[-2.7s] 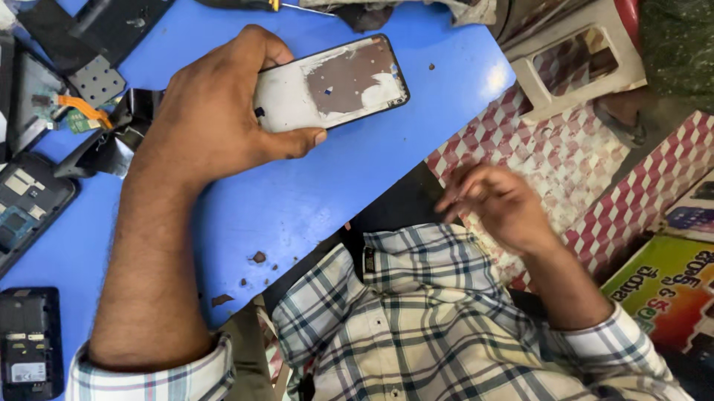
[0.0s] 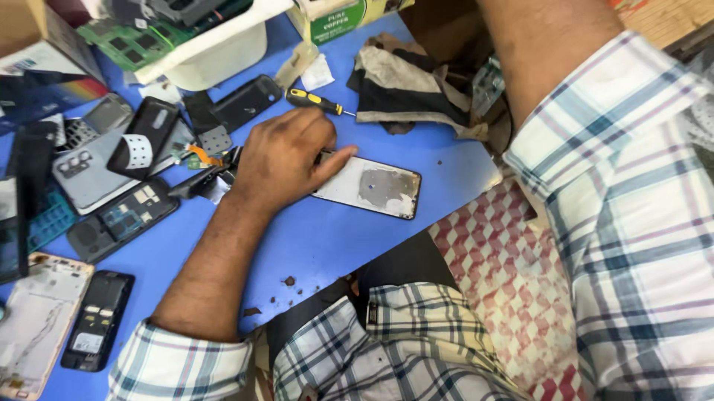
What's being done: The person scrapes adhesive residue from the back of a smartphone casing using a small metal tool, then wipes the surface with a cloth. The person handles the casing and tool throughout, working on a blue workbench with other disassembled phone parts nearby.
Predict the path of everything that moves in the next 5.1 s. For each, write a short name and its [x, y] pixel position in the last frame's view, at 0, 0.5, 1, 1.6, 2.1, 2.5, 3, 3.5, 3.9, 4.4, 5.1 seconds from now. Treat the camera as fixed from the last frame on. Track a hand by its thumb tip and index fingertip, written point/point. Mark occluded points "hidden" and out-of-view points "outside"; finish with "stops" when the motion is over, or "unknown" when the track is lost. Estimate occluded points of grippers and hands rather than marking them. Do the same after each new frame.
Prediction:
smartphone casing with silver plate: [364, 185] [378, 161] [378, 161] [369, 170] [337, 146] [307, 110] [306, 83] [288, 111] [293, 121] [277, 114] [269, 112]
small thin metal blade: hidden hidden hidden hidden hidden hidden hidden [319, 23] [309, 50] [317, 57] [306, 72]

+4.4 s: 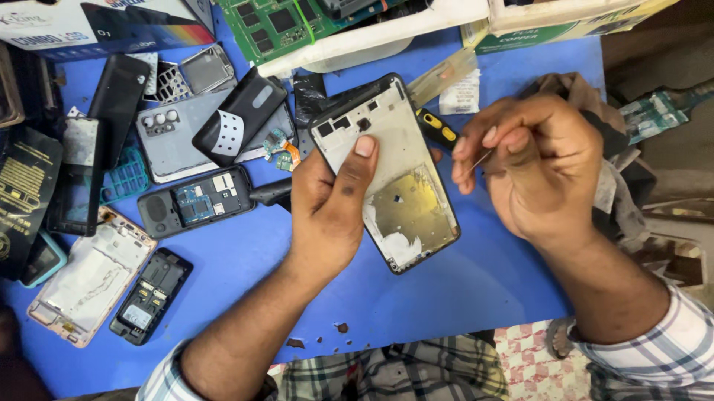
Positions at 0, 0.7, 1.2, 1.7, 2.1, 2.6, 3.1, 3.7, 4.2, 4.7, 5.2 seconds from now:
smartphone casing with silver plate: [386, 174] [378, 171] [386, 181] [381, 194] [377, 193] [375, 189] [352, 159] [359, 158] [391, 178] stops
small thin metal blade: [482, 159] [456, 166] hidden hidden hidden hidden hidden hidden [444, 171] [428, 177] [418, 182]
left hand: [366, 139]/[404, 128] [362, 137]/[388, 133] [361, 151]/[400, 103] [346, 152]/[389, 123] [352, 149]/[403, 113] [358, 148]/[396, 115] [335, 125]/[350, 120] [339, 128]/[356, 122] [385, 152]/[397, 147] [387, 152]/[396, 153] [362, 146]/[377, 184]
right hand: [514, 141]/[497, 141] [463, 162]/[463, 107] [467, 147]/[457, 92] [447, 153]/[454, 88] [470, 132]/[456, 98] [484, 122]/[458, 98] [461, 149]/[427, 107] [459, 137]/[443, 114] [462, 157]/[462, 159] [430, 180]/[445, 166] [429, 192]/[436, 175]

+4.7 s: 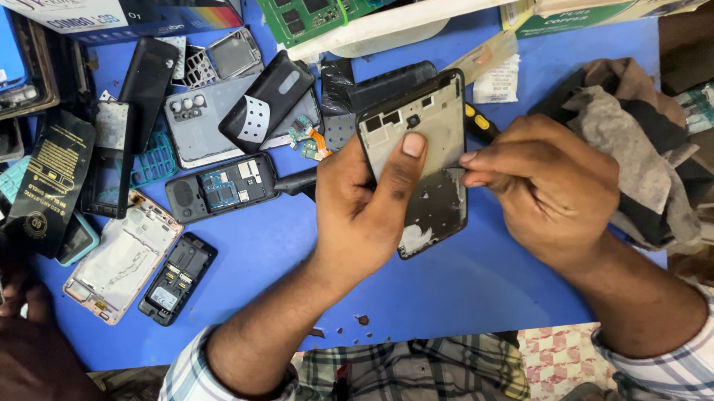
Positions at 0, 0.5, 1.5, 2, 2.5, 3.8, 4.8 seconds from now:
small thin metal blade: [456, 168] [446, 173] [457, 173] [456, 177] [447, 184] [442, 181] [435, 175]
left hand: [415, 141]/[423, 142] [388, 135]/[402, 174] [392, 137]/[400, 175] [394, 135]/[398, 175] [395, 135]/[398, 176] [389, 139]/[392, 176] [385, 132]/[393, 168]
right hand: [459, 172]/[476, 157] [457, 184]/[466, 166] [469, 169]/[470, 163] [477, 169]/[470, 162] [467, 188]/[464, 177] [465, 181]/[463, 171] [454, 178]/[456, 169]

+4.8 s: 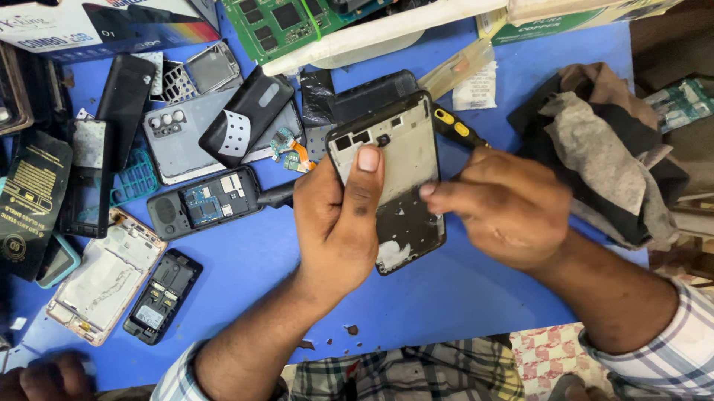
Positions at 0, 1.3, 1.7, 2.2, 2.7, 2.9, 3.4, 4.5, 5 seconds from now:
smartphone casing with silver plate: [390, 183] [373, 164] [412, 173] [431, 227] [455, 248] [453, 211] [440, 209] [437, 215] [439, 216]
small thin metal blade: [418, 192] [455, 164] [475, 129] [493, 160] [526, 149] [524, 149] [481, 152] stops
left hand: [366, 153]/[377, 186] [334, 134]/[384, 119] [383, 156]/[379, 120] [419, 235]/[443, 198] [463, 258]/[486, 192] [470, 214]/[481, 133] [406, 174]/[472, 130] [418, 179]/[473, 134] [418, 172]/[470, 132]
right hand: [438, 194]/[439, 186] [478, 167]/[487, 146] [488, 136]/[498, 132] [498, 153]/[510, 141] [540, 152]/[545, 135] [529, 136]/[544, 127] [487, 154]/[501, 143] [486, 144]/[494, 144] [488, 140]/[498, 140]

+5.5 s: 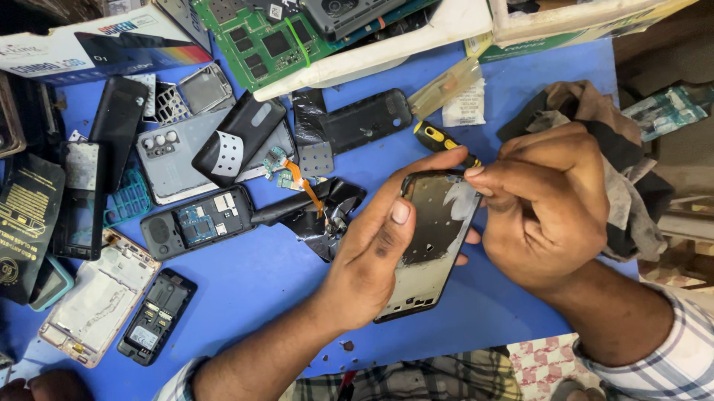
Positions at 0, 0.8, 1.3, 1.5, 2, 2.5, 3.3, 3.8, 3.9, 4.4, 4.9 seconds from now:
smartphone casing with silver plate: [426, 243] [429, 240] [436, 234] [433, 235] [428, 237] [424, 232] [428, 228] [425, 231] stops
small thin metal blade: [462, 177] [457, 177] [462, 181] [460, 181] [464, 171] [452, 170] [454, 170] [461, 170] [456, 175] [450, 184] [444, 186]
left hand: [401, 202]/[454, 159] [407, 203]/[457, 172] [418, 204]/[457, 193] [412, 207]/[451, 181] [392, 196]/[442, 153] [391, 201]/[440, 155] [395, 205]/[442, 154] [379, 206]/[437, 146] [375, 207]/[435, 144] stops
right hand: [467, 170]/[480, 167] [469, 158]/[473, 165] [471, 166]/[474, 165] [471, 164]/[476, 167] [475, 171]/[486, 166] [461, 176]/[472, 163] [464, 175]/[472, 163] [471, 177]/[479, 163] [466, 180]/[474, 167] [464, 186]/[467, 178] [460, 185]/[464, 178]

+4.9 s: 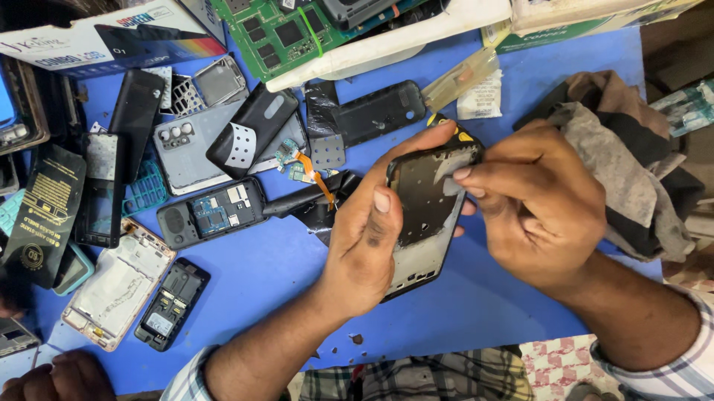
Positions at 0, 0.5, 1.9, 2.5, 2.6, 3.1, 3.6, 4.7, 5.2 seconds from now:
right hand: [467, 176]/[471, 169] [462, 177]/[468, 168] [464, 176]/[467, 170] [465, 183]/[468, 176] [466, 179]/[470, 171] [468, 185]/[471, 179] [467, 177]/[470, 176] [469, 184]/[470, 181] [469, 186]/[474, 183]

